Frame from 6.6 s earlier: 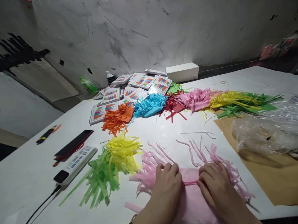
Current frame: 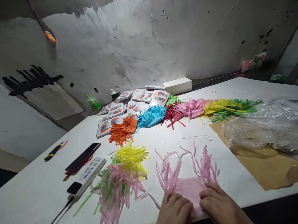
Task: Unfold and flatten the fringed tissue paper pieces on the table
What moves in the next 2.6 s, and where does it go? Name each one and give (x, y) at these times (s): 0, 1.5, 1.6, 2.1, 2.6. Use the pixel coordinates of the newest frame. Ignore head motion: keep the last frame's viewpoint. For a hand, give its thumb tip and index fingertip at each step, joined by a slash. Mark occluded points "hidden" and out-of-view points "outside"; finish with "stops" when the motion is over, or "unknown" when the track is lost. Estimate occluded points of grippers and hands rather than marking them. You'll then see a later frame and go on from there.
pink fringed tissue paper: (191, 190) (199, 202) (199, 200) (198, 200) (200, 202)
left hand: (192, 208)/(192, 208) (186, 199)/(189, 208) (184, 195)/(187, 203) (181, 194)/(186, 200) (191, 203)/(192, 208)
right hand: (212, 203)/(200, 210) (214, 199)/(210, 204) (212, 194)/(209, 200) (209, 192)/(205, 193) (225, 209)/(206, 206)

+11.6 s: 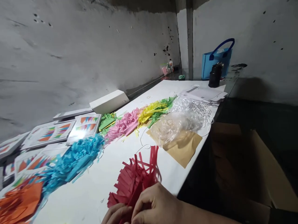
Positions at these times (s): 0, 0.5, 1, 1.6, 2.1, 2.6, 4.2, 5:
stack of red fringed tissue paper: (134, 184) (137, 197) (135, 198) (135, 201) (134, 201) (133, 194) (95, 131) (102, 141)
right hand: outside/(127, 223) (139, 215)/outside outside outside (141, 221)/outside outside/(121, 216) unknown

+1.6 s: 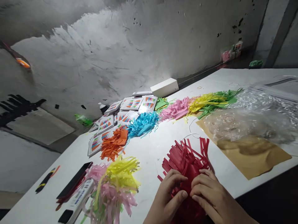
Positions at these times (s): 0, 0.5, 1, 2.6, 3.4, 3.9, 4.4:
stack of red fringed tissue paper: (185, 171) (185, 171) (184, 165) (158, 106) (161, 115) stops
red fringed tissue paper sheet: hidden hidden hidden hidden (191, 182) (204, 166) (176, 179)
left hand: (187, 192)/(189, 182) (191, 197)/(190, 181) (189, 190)/(196, 178) (155, 108)/(154, 107) (183, 163)/(183, 161) (196, 212)/(204, 184) (167, 190)/(168, 175)
right hand: (198, 193)/(194, 202) (199, 190)/(195, 200) (198, 192)/(183, 175) unknown

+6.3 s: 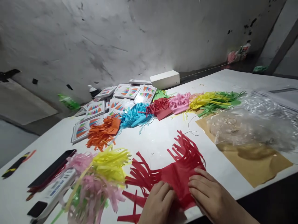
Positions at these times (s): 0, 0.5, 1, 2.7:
left hand: (178, 201)/(178, 202) (167, 187)/(171, 194) (164, 171)/(166, 177) (175, 194)/(175, 196)
right hand: (197, 191)/(185, 192) (194, 184)/(186, 184) (189, 161)/(182, 161) (191, 189)/(183, 191)

